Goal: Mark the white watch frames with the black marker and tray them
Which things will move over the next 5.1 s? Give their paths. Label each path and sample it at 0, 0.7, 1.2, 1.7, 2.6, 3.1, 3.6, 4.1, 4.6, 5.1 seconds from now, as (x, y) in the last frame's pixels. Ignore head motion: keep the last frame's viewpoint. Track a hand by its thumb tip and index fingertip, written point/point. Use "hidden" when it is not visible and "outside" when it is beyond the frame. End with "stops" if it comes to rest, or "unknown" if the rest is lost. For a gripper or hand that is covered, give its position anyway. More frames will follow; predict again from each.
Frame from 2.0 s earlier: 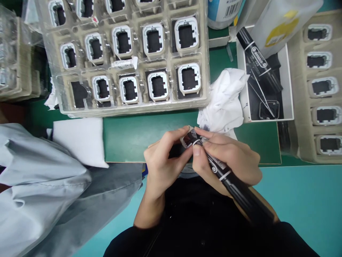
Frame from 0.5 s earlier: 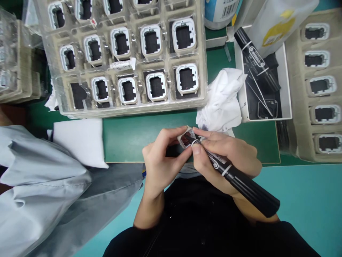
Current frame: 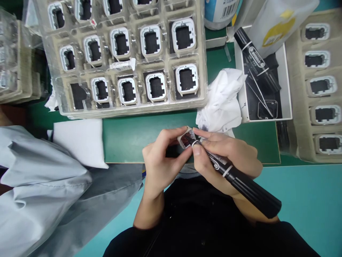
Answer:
black marker: (236, 178) (244, 170) (245, 171) (246, 173) (242, 173) (241, 173) (241, 175) (279, 185) (233, 166) (270, 172)
white watch frame: (187, 138) (184, 141) (182, 141) stops
crumpled white cloth: (221, 103) (221, 103) (221, 103) (221, 103) (221, 103) (221, 103) (221, 103) (221, 103) (219, 112) (221, 113)
left hand: (193, 146)/(188, 131) (204, 159)/(186, 131) (203, 161)/(183, 131) (204, 160)/(182, 133) (195, 164)/(180, 130) (202, 160)/(185, 131) (200, 159)/(187, 130) (196, 154)/(183, 128) stops
right hand: (194, 144)/(195, 155) (203, 143)/(208, 160) (195, 149)/(208, 164) (194, 156)/(200, 160) unknown

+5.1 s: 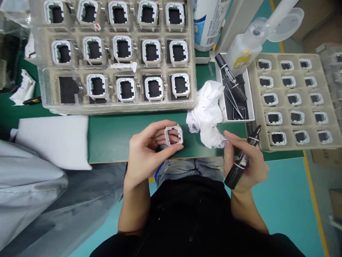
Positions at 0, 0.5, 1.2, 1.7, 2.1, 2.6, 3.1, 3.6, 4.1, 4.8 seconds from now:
black marker: (243, 158) (237, 156) (229, 151) (257, 167) (271, 181) (258, 168) outside (296, 21) (296, 18) (295, 24)
white watch frame: (174, 136) (173, 137) (174, 137) (230, 143) (241, 143) (213, 169) (234, 146) (200, 137) (201, 140) (201, 143)
crumpled white cloth: (207, 114) (206, 113) (207, 113) (216, 105) (224, 102) (216, 126) (237, 106) (217, 96) (222, 94) (223, 96)
left hand: (188, 148)/(176, 126) (186, 149)/(174, 125) (187, 149)/(174, 126) (233, 170)/(238, 137) (239, 173)/(250, 140) (211, 173)/(227, 172) (242, 159)/(246, 139) (211, 147)/(202, 130) (211, 153)/(204, 134) (210, 156)/(205, 136)
right hand: (226, 144)/(228, 141) (223, 140)/(223, 136) (212, 138)/(223, 134) (240, 150)/(245, 154) (241, 156)/(264, 167) (232, 155)/(249, 154) outside (276, 19)/(303, 3) (264, 25)/(299, 3) (262, 32)/(295, 11)

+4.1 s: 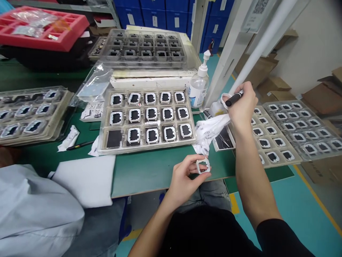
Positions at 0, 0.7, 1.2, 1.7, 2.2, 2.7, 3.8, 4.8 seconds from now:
black marker: (236, 98) (237, 99) (236, 98) (253, 114) (266, 154) (260, 174) (246, 173) (227, 171)
white watch frame: (203, 166) (203, 168) (203, 167) (202, 165) (231, 162) (233, 172) (204, 160) (204, 161)
crumpled white cloth: (210, 131) (211, 132) (210, 131) (213, 130) (218, 140) (220, 145) (215, 147) (210, 145)
left hand: (212, 174)/(204, 161) (211, 176)/(205, 162) (212, 176)/(205, 161) (210, 175)/(204, 160) (244, 174)/(230, 156) (238, 179)/(234, 165) (215, 167)/(203, 154) (205, 165)/(207, 156)
right hand: (223, 99)/(235, 94) (224, 100)/(235, 95) (224, 98)/(235, 93) (235, 105)/(250, 104) (241, 144)/(258, 142) (238, 163)/(251, 160) (226, 160)/(232, 161) (211, 165)/(211, 163)

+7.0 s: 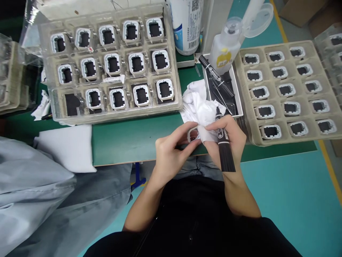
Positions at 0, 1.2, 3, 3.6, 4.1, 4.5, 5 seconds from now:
black marker: (224, 141) (236, 143) (233, 147) (230, 163) stops
white watch frame: (194, 134) (191, 133) (185, 130) (187, 129) stops
left hand: (199, 140)/(197, 125) (205, 146)/(192, 122) (198, 140)/(186, 119) (201, 142)/(189, 118) (198, 141)/(189, 118) (198, 140)/(190, 119) (197, 139)/(191, 120)
right hand: (201, 133)/(207, 134) (208, 128)/(217, 130) (210, 133)/(208, 116) (196, 140)/(195, 139) (195, 136)/(194, 136) (195, 137)/(196, 138) (194, 135)/(198, 138)

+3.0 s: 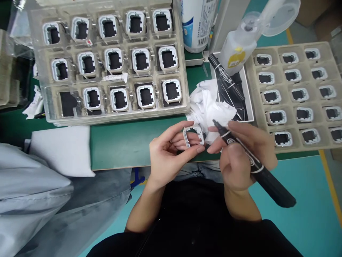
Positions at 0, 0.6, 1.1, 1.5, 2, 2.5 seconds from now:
black marker: (253, 163) (248, 180) (250, 180) (250, 179) (250, 178) (249, 171)
right hand: (224, 143)/(224, 125) (206, 148)/(208, 150) (206, 145)/(207, 147) (205, 146)/(209, 149) (205, 144)/(211, 148) (208, 141)/(214, 150)

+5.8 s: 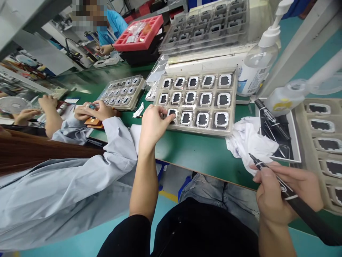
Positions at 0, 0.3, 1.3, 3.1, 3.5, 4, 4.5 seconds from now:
black marker: (294, 201) (290, 198) (271, 189) (253, 198) (256, 196) (265, 192) (266, 195)
white watch frame: (172, 116) (172, 117) (226, 159) (226, 162) stops
left hand: (172, 115)/(166, 116) (172, 116)/(167, 114) (235, 169)/(233, 151) (227, 168)/(232, 154) stops
right hand: (255, 167)/(265, 171) (256, 167)/(267, 168) (238, 165)/(243, 166) (230, 165)/(229, 171) (233, 164)/(233, 167) stops

